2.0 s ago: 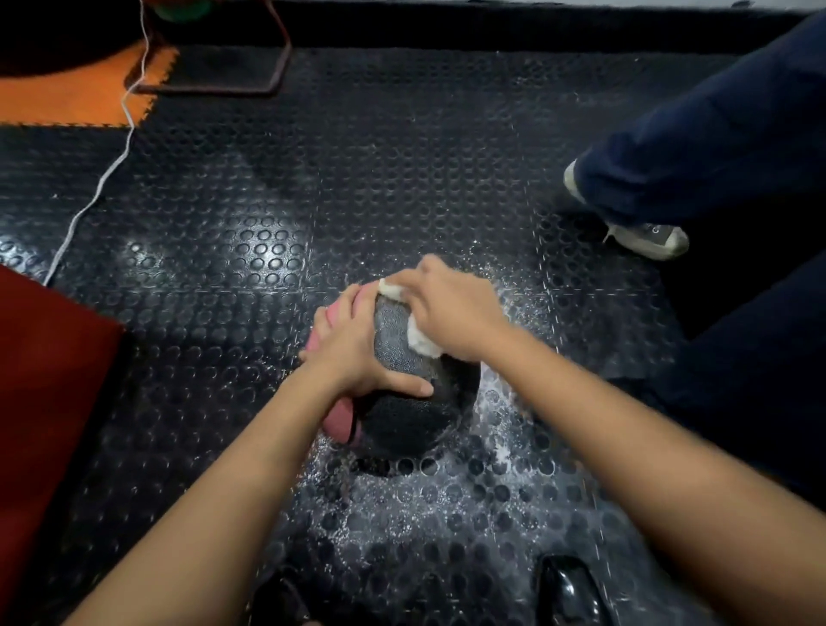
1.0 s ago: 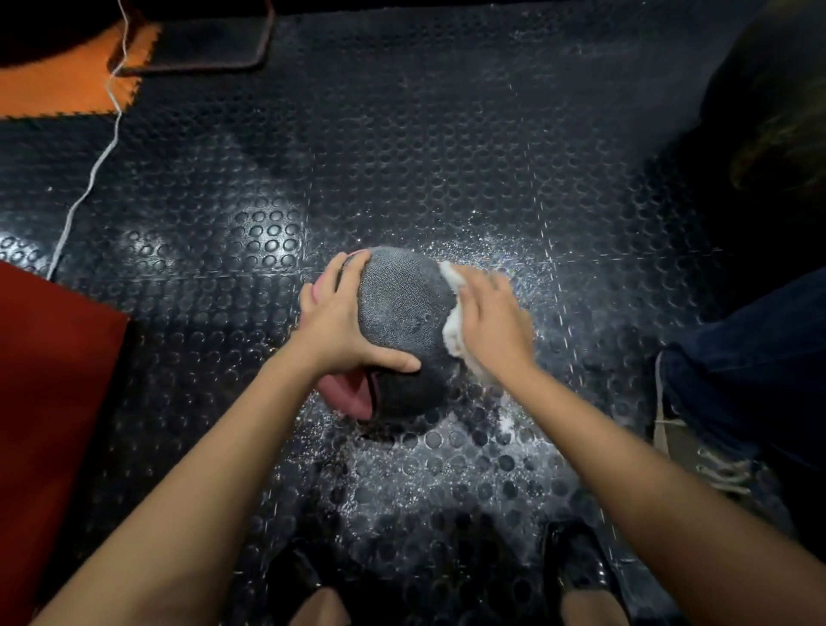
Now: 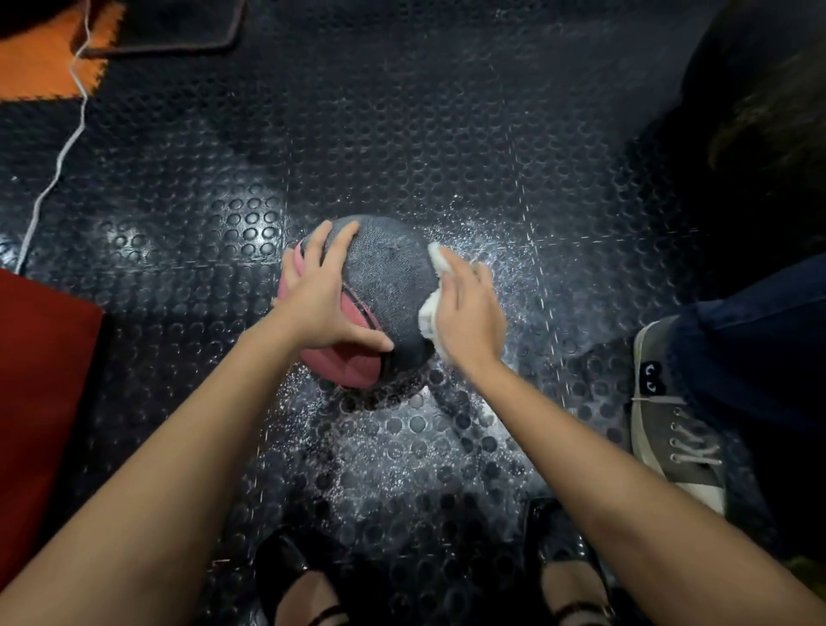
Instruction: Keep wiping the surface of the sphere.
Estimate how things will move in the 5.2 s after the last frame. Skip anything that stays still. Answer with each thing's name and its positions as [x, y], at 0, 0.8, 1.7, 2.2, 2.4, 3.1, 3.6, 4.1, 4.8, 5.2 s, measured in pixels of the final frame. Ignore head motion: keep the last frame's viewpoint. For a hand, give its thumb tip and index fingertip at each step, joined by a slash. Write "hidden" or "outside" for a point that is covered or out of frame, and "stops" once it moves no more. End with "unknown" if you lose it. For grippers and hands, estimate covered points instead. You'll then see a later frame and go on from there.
pink and black medicine ball: [364, 302] [368, 302] [372, 302] [368, 311] [371, 319] [369, 325] [375, 319] [387, 317] [389, 304] [400, 301]
white cloth: [432, 305] [428, 282] [432, 257] [435, 310] [408, 287] [442, 295] [476, 336] [477, 348] [489, 325] [422, 247]
left hand: [399, 352]/[359, 222] [402, 354]/[370, 226] [402, 361]/[365, 225] [410, 310]/[345, 222] [407, 347]/[352, 237] [412, 358]/[356, 240] [425, 326]/[372, 233] [325, 245]/[353, 292] [388, 312]/[343, 226] [420, 335]/[377, 221]
right hand: [448, 272]/[440, 243] [437, 253]/[425, 229] [419, 215]/[403, 207] [441, 278]/[432, 249] [402, 249]/[384, 230] [427, 248]/[410, 235] [475, 295]/[467, 287] [469, 298]/[450, 317] [487, 305]/[481, 296] [410, 261]/[387, 241]

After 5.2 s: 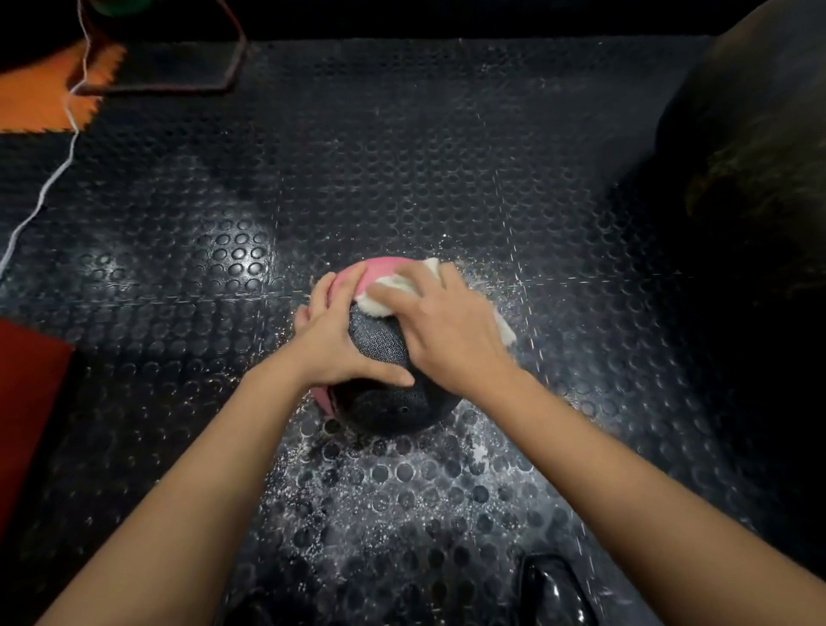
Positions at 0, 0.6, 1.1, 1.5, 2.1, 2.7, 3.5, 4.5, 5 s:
pink and black medicine ball: [387, 347] [385, 347] [379, 356] [375, 350] [365, 357] [361, 358] [359, 370] [358, 394] [358, 388]
white cloth: [410, 292] [434, 308] [413, 287] [451, 319] [407, 296] [432, 324] [446, 352] [399, 323] [415, 331]
left hand: [408, 385]/[365, 263] [404, 386]/[357, 262] [399, 406]/[344, 276] [398, 375]/[326, 275] [386, 426]/[366, 270] [390, 419]/[350, 271] [370, 283]/[364, 269] [358, 337]/[347, 297] [367, 331]/[351, 296]
right hand: [398, 306]/[375, 286] [438, 284]/[419, 261] [414, 274]/[398, 258] [454, 291]/[448, 278] [413, 282]/[396, 262] [440, 303]/[431, 278] [447, 316]/[440, 302] [393, 299]/[375, 285] [415, 305]/[404, 287]

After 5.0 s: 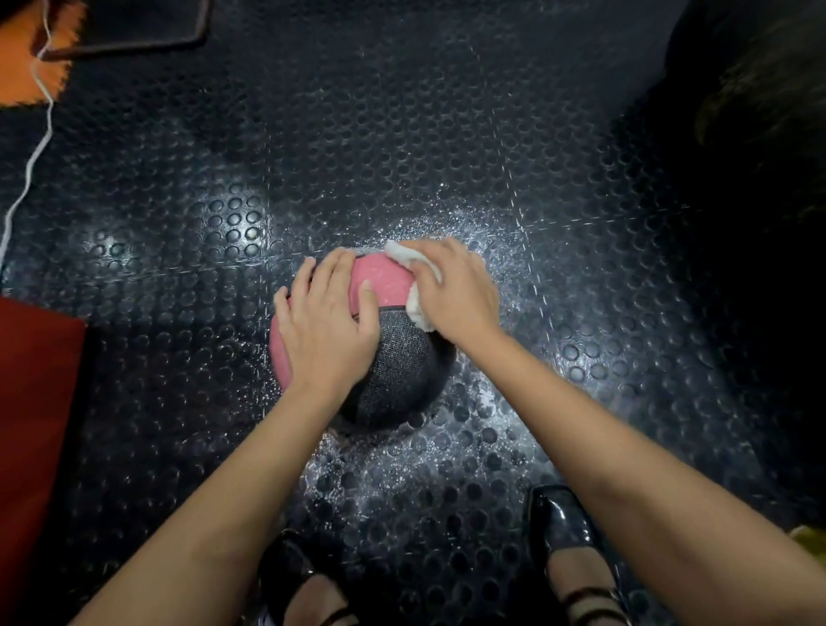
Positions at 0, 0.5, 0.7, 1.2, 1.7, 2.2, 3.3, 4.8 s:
white cloth: [416, 281] [435, 293] [457, 342] [455, 337] [468, 332] [449, 310] [412, 287] [427, 297]
left hand: [367, 282]/[349, 250] [351, 264]/[337, 237] [348, 262]/[332, 235] [344, 270]/[327, 242] [390, 296]/[378, 260] [370, 261]/[345, 227] [357, 282]/[344, 251] [366, 259]/[353, 229]
right hand: [414, 255]/[402, 237] [433, 255]/[422, 242] [448, 292]/[435, 295] [443, 290]/[431, 295] [453, 289]/[443, 285] [453, 272]/[444, 262] [417, 265]/[406, 241] [434, 276]/[428, 247]

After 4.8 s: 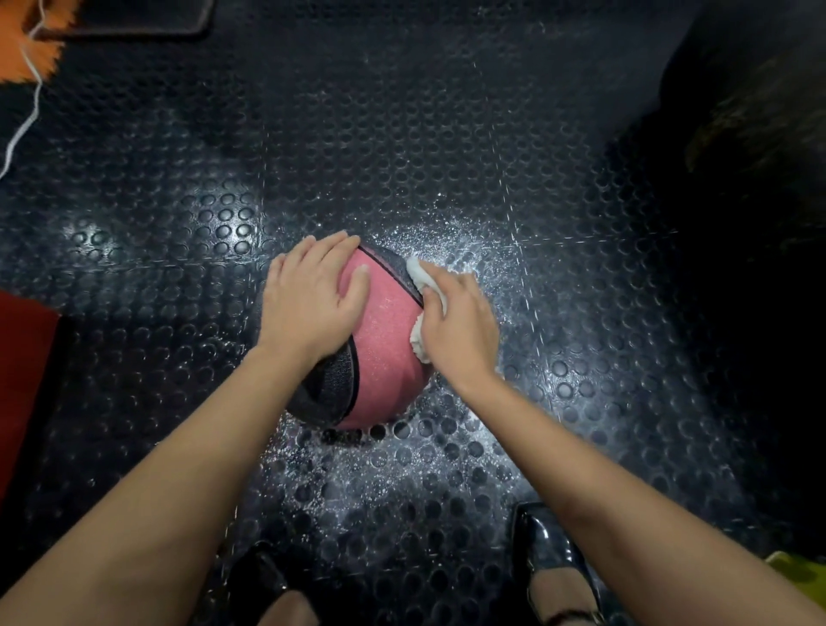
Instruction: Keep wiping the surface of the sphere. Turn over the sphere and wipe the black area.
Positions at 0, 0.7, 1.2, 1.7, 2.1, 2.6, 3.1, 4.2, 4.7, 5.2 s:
pink and black medicine ball: [346, 334] [348, 343] [342, 355] [330, 353] [331, 347] [328, 346] [332, 338] [351, 332] [374, 324] [356, 338]
white cloth: [422, 305] [395, 287] [397, 283] [386, 305] [379, 301] [441, 368] [424, 343] [448, 386] [453, 291] [440, 299]
left hand: [363, 263]/[350, 232] [357, 279]/[335, 248] [345, 307]/[331, 268] [320, 299]/[310, 262] [322, 285]/[313, 253] [305, 278]/[297, 248] [303, 267]/[290, 244] [308, 252]/[311, 285] [288, 278]/[309, 303] [335, 256]/[342, 239]
right hand: [430, 284]/[425, 254] [401, 272]/[384, 244] [386, 253]/[370, 246] [386, 282]/[373, 255] [379, 269]/[363, 246] [427, 323]/[413, 331] [434, 306]/[430, 284] [443, 345]/[439, 349] [454, 268]/[457, 250] [447, 276]/[433, 267]

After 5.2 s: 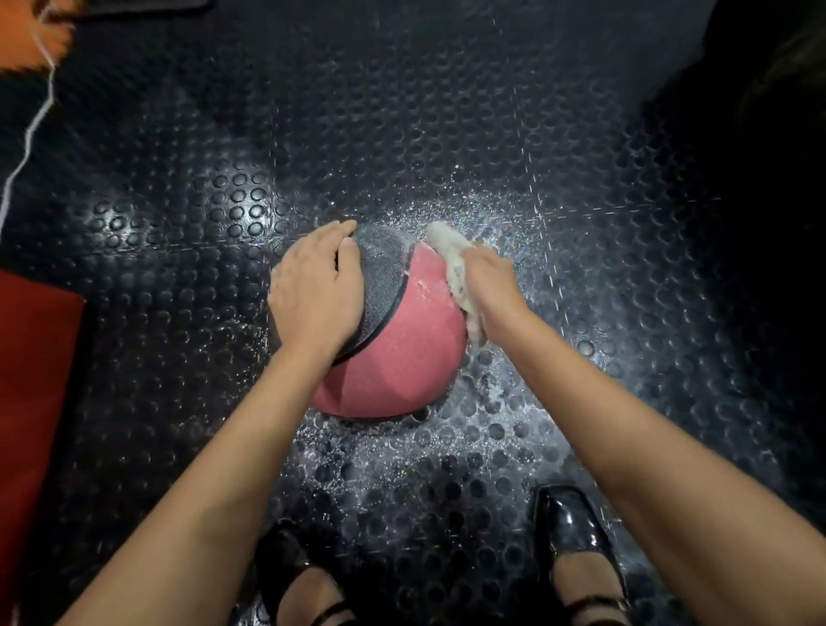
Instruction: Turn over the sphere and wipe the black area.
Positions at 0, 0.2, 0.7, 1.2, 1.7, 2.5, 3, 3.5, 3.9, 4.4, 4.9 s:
pink and black medicine ball: [369, 320] [371, 322] [368, 322] [367, 318] [367, 329] [373, 336] [372, 339] [365, 333] stops
white cloth: [457, 278] [377, 242] [411, 261] [439, 285] [424, 264] [404, 268] [392, 268] [473, 308] [436, 251] [465, 289] [441, 259]
left hand: [345, 234]/[352, 216] [336, 241]/[343, 230] [345, 232]/[337, 216] [344, 226]/[338, 212] [357, 246]/[360, 223] [371, 265]/[364, 230] [364, 267]/[362, 234] [363, 249]/[337, 226] [354, 239]/[354, 220] [344, 246]/[348, 225] [363, 241]/[351, 221]
right hand: [464, 253]/[449, 244] [383, 254]/[362, 219] [429, 255]/[419, 224] [454, 283]/[453, 249] [442, 252]/[432, 228] [418, 248]/[403, 220] [406, 250]/[391, 218] [456, 279]/[446, 292] [445, 231]/[428, 222] [448, 258]/[429, 270] [440, 230]/[428, 242]

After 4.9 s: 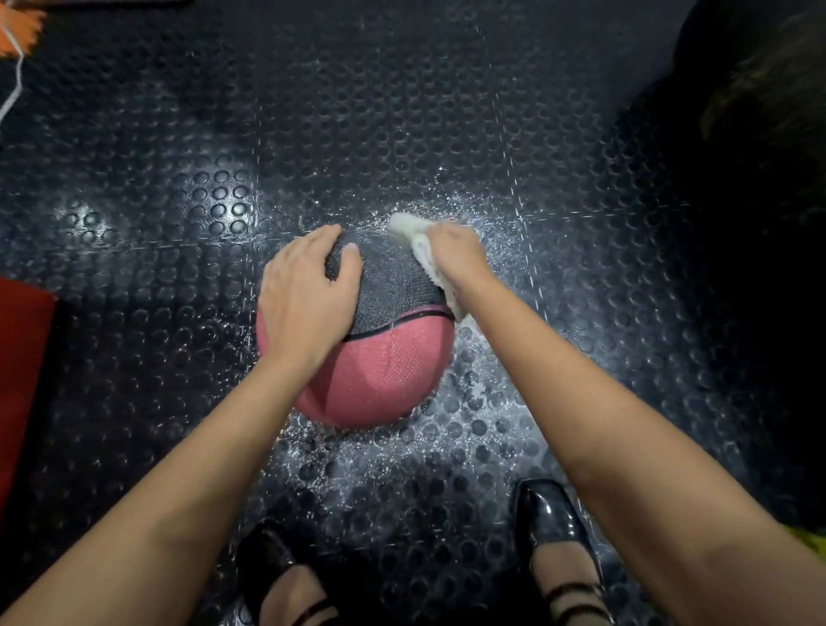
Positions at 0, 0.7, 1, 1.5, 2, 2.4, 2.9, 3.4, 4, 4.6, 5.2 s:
pink and black medicine ball: [356, 328] [363, 320] [360, 313] [368, 309] [414, 292] [389, 292] [387, 306] [391, 307] [398, 311] [410, 305] [420, 298]
white cloth: [426, 258] [441, 264] [447, 387] [448, 381] [513, 294] [478, 258] [432, 234] [426, 236] [412, 219] [458, 228] [460, 218]
left hand: [350, 240]/[337, 220] [354, 226]/[348, 217] [346, 218]/[348, 230] [360, 206]/[344, 253] [379, 237]/[348, 248] [433, 282]/[410, 192] [432, 334]/[386, 208] [448, 314]/[380, 203] [423, 320]/[373, 210] [399, 352]/[376, 210] [453, 325]/[389, 209]
right hand: [425, 230]/[413, 241] [448, 240]/[439, 229] [442, 346]/[425, 362] [455, 344]/[435, 349] [505, 264]/[491, 270] [471, 229]/[466, 240] [431, 207]/[397, 194] [415, 205]/[384, 197] [395, 202]/[371, 198] [437, 210]/[412, 195] [436, 209]/[401, 199]

